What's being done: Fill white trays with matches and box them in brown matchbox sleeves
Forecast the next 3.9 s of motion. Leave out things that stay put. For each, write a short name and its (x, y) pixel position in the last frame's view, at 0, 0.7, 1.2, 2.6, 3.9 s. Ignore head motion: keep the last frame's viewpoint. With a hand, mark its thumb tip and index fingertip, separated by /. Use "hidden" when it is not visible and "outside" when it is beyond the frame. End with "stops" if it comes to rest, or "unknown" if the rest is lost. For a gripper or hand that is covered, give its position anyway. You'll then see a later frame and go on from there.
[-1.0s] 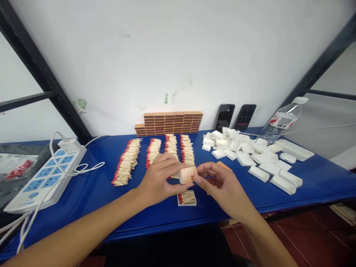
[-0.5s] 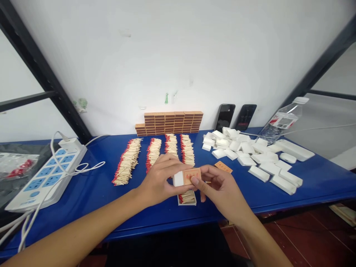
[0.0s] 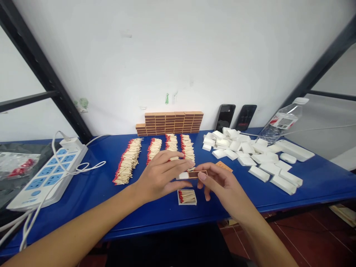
white match tray: (183, 175) (180, 174) (168, 193) (167, 196) (167, 196)
white match tray: hidden hidden hidden (185, 179) (138, 192)
brown matchbox sleeve: (197, 174) (219, 171) (215, 185) stops
brown matchbox sleeve: (224, 167) (224, 167) (224, 168) (199, 179) (217, 181)
left hand: (191, 184)/(195, 163) (187, 182)/(187, 170) (167, 202)/(164, 192) (191, 185)/(198, 171) (139, 199)/(137, 186)
right hand: (197, 172)/(194, 172) (220, 178)/(217, 165) (223, 174)/(224, 164) (207, 167)/(200, 170) (220, 190)/(214, 170)

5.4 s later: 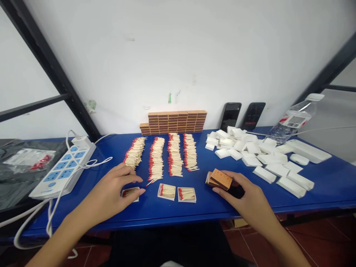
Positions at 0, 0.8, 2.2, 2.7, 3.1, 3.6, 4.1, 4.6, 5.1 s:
brown matchbox sleeve: (212, 180) (212, 181) (150, 127) hidden hidden hidden hidden hidden hidden
brown matchbox sleeve: (221, 179) (221, 179) (154, 125) (147, 118) (140, 105) (137, 110) (137, 113) (136, 115) (139, 120)
brown matchbox sleeve: (216, 185) (217, 185) (151, 130) hidden hidden hidden hidden hidden hidden
left hand: (143, 190)/(143, 183) (152, 180)/(152, 184) (154, 131)/(156, 126) (145, 118)/(147, 117) (139, 119)/(139, 117) (143, 126)/(138, 121) (143, 126)/(136, 122) (145, 126)/(137, 124) (143, 126)/(136, 126)
right hand: (215, 185)/(219, 173) (216, 186)/(219, 174) (149, 138)/(152, 133) (140, 116)/(149, 122) (133, 109)/(139, 108) (130, 113)/(132, 108) (132, 118)/(133, 110) (136, 119)/(135, 113) (141, 123)/(138, 117)

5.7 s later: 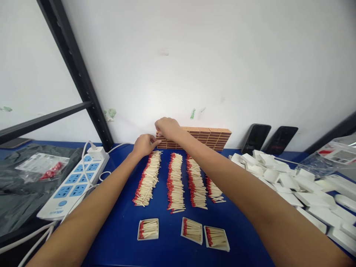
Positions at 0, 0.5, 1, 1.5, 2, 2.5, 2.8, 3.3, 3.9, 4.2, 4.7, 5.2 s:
white match tray: (216, 238) (216, 238) (216, 238) (216, 238) (216, 238) (216, 238) (216, 238) (222, 223) (224, 201) (221, 195) (219, 193) (233, 193)
left hand: (161, 141)/(156, 145) (160, 139)/(156, 140) (162, 136)/(156, 138) (163, 136)/(156, 140) (163, 140)/(156, 143) (164, 140)/(156, 143) (161, 135)/(152, 134) (174, 169)/(165, 170) (171, 168)/(165, 166) (171, 168)/(166, 167) (172, 170)/(167, 169) (173, 171)/(168, 169)
right hand: (161, 134)/(159, 130) (161, 132)/(160, 131) (190, 129)/(191, 132) (194, 128)/(192, 129) (180, 137)/(175, 132) (186, 134)/(185, 137) (206, 180)/(209, 179) (227, 233)/(229, 224) (232, 204)/(224, 205) (225, 193)/(220, 190) (224, 198)/(218, 186) (237, 201)/(233, 190)

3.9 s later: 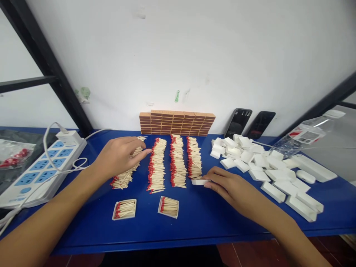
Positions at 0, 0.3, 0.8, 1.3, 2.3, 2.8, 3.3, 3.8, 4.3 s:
white match tray: (200, 181) (199, 176) (197, 175) (210, 174) (241, 164) hidden hidden hidden hidden
white match tray: (169, 207) (169, 207) (169, 207) (169, 207) (169, 207) (165, 201) (164, 203) (202, 197) (201, 191)
left hand: (149, 151)/(144, 151) (149, 152)/(145, 151) (150, 154)/(146, 153) (151, 154)/(146, 153) (150, 153)/(147, 153) (151, 154)/(147, 154) (153, 156)/(149, 156) (153, 157)/(149, 158) (153, 157)/(149, 159)
right hand: (206, 182)/(200, 185) (202, 174)/(199, 171) (201, 179)/(197, 169) (212, 180)/(210, 171) (241, 169)/(244, 163) (175, 215)/(172, 196) (155, 216)/(167, 196) (207, 204)/(197, 193) (204, 196)/(197, 186)

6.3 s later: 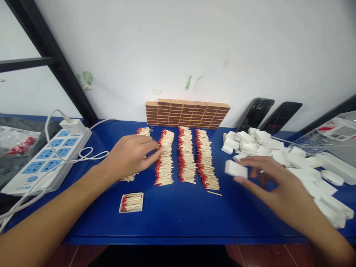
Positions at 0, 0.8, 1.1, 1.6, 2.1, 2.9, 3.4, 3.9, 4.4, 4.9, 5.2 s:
white match tray: (236, 170) (258, 179) stops
white match tray: (132, 202) (132, 202) (132, 202) (155, 207) (188, 188) (189, 183) (192, 183) (225, 215) (220, 200) (279, 177) (275, 180)
left hand: (162, 150)/(155, 151) (161, 149)/(154, 151) (161, 149)/(155, 150) (161, 149)/(155, 150) (159, 148)/(153, 149) (162, 150)/(155, 152) (191, 213)/(200, 164) (191, 187)/(198, 160) (189, 186)/(198, 161) (189, 189)/(198, 163) (189, 189)/(198, 164)
right hand: (239, 175)/(240, 165) (210, 184)/(214, 184) (174, 205)/(174, 200) (159, 219)/(158, 203) (194, 191)/(188, 181) (192, 190)/(190, 178) (193, 188)/(193, 176) (227, 221)/(225, 204) (220, 206)/(219, 192) (269, 179)/(284, 171) (268, 181)/(270, 180)

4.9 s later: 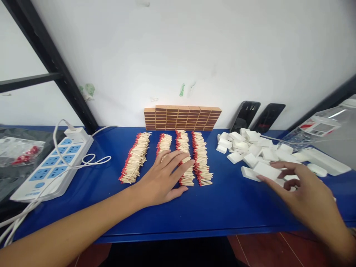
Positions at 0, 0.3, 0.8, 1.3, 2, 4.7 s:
left hand: (187, 187)/(194, 163) (187, 187)/(194, 163) (187, 187)/(195, 167) (134, 118)/(132, 120) (128, 136)/(127, 135) (132, 135)/(132, 135)
right hand: (260, 174)/(272, 166) (259, 176)/(261, 176) (244, 170)/(244, 170) (209, 122)/(207, 125) (209, 135)/(206, 133) (252, 86)/(246, 83)

